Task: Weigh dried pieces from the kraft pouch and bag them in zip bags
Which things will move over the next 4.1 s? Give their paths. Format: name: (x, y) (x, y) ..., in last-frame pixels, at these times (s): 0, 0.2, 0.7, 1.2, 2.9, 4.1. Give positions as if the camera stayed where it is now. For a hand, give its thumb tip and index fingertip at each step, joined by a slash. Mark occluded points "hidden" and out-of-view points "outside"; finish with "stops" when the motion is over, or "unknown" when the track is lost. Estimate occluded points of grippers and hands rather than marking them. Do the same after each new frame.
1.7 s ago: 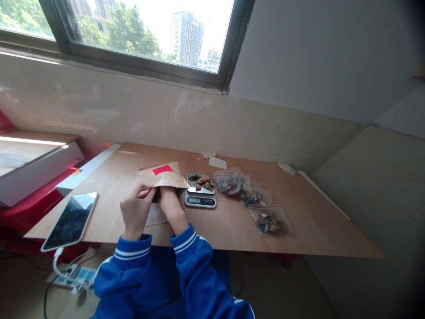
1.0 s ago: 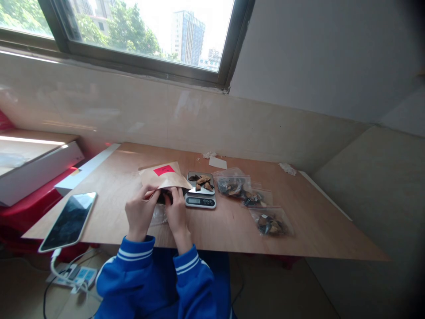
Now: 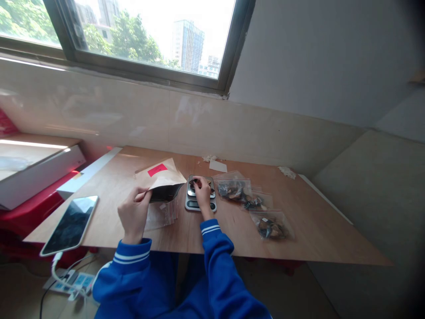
left hand: (150, 191)/(149, 192) (151, 190)/(149, 192) (152, 190)/(151, 192) (153, 190)/(151, 192) (161, 195)/(159, 198) (147, 191)/(144, 194)
right hand: (197, 183)/(193, 179) (199, 182)/(197, 178) (206, 192)/(204, 189) (206, 194)/(204, 189) unknown

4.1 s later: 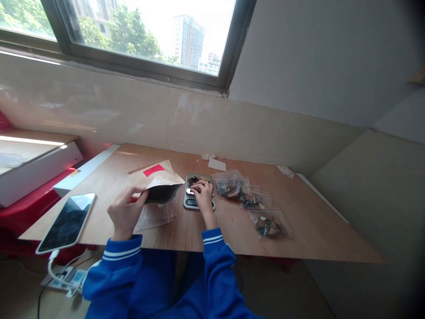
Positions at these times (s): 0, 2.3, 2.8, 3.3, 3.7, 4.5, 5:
kraft pouch with red label: (157, 179) (159, 181) (159, 181) (158, 179) (162, 178) (164, 161) (161, 159)
left hand: (145, 189)/(142, 191) (156, 194)/(154, 196) (158, 194)/(155, 197) (154, 191)/(152, 193) (159, 180)/(158, 179) (153, 140)/(150, 138) (142, 158)/(130, 151)

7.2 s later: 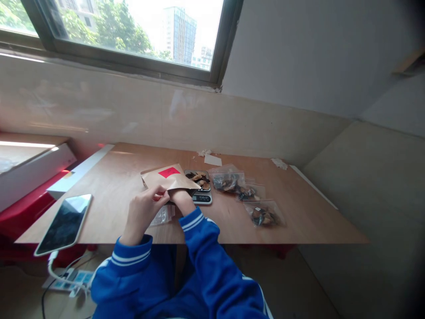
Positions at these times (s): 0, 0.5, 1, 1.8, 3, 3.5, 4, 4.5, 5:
kraft pouch with red label: (169, 178) (168, 181) (166, 177) (163, 160) (158, 154) stops
left hand: (166, 195)/(164, 197) (164, 197)/(161, 200) (157, 189)/(154, 190) (142, 147)/(142, 147) (162, 193)/(161, 196) (166, 196)/(165, 199) stops

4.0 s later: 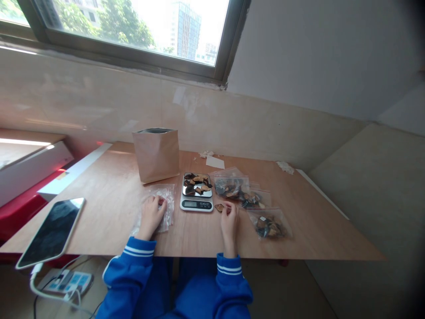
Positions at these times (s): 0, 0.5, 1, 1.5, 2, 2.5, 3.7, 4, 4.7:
clear zip bag: (159, 208) (159, 208) (159, 208) (159, 208) (159, 208) (159, 208) (171, 198) (169, 201) (173, 191)
flat tan dried piece: (219, 208) (219, 208) (220, 207) (219, 192) (207, 194) (207, 194) (207, 194) (207, 194) hidden
left hand: (165, 201)/(164, 204) (165, 201)/(164, 204) (165, 201)/(164, 203) (165, 201)/(164, 204) (165, 201)/(164, 204) (168, 205)/(162, 206) (171, 199)/(166, 208) (156, 191)/(154, 202) (167, 181)/(165, 193)
right hand: (227, 207)/(224, 204) (226, 206)/(223, 205) (222, 206)/(223, 204) (219, 188)/(221, 190) (221, 193)/(224, 194) (223, 205)/(220, 204) (172, 202)/(169, 206) (193, 198)/(189, 203) (198, 187)/(203, 182)

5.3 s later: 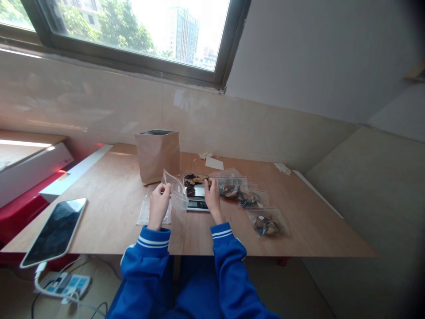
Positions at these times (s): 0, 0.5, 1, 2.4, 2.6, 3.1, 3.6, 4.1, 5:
clear zip bag: (175, 192) (171, 193) (169, 193) (169, 199) (168, 198) (169, 195) (170, 197) (173, 199) (184, 200)
bunch of brown dried pieces: (195, 182) (195, 182) (190, 181) (176, 183) (171, 184) (169, 206) (169, 207) (174, 206) (183, 205)
left hand: (171, 184)/(169, 194) (174, 186)/(174, 194) (162, 186)/(166, 190) (164, 186)/(165, 194) (162, 186)/(164, 194) (161, 186)/(161, 193) (162, 187)/(162, 193) (167, 187)/(166, 193) (165, 186)/(161, 185)
right hand: (206, 179)/(205, 182) (175, 187)/(178, 187) (182, 184)/(187, 172) (168, 180)/(169, 178) (166, 179)/(166, 173) (189, 185)/(194, 176) (198, 178)/(199, 179) (169, 181)/(170, 181) (201, 189)/(192, 189)

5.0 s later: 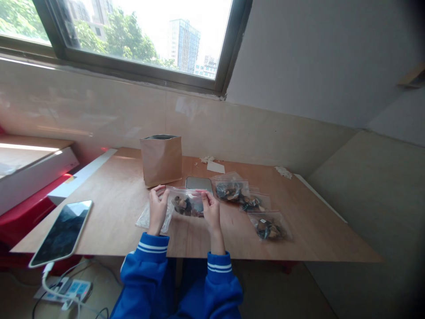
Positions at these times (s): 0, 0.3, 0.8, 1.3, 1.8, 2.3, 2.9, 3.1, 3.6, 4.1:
clear zip bag: (187, 203) (195, 205) (197, 207) stops
bunch of brown dried pieces: (187, 206) (195, 207) (195, 209) (195, 209) stops
left hand: (168, 189)/(165, 188) (178, 194)/(179, 194) (180, 196)/(180, 195) (180, 196)/(179, 196) (182, 199)/(182, 198) (183, 199)/(183, 199) (185, 201)/(184, 200) (185, 202)/(185, 200) stops
right hand: (203, 192)/(195, 192) (216, 198)/(208, 194) (218, 200)/(216, 199) (221, 200)/(218, 199) (217, 201)/(215, 201) (217, 202)/(216, 201) (212, 203)/(210, 203) stops

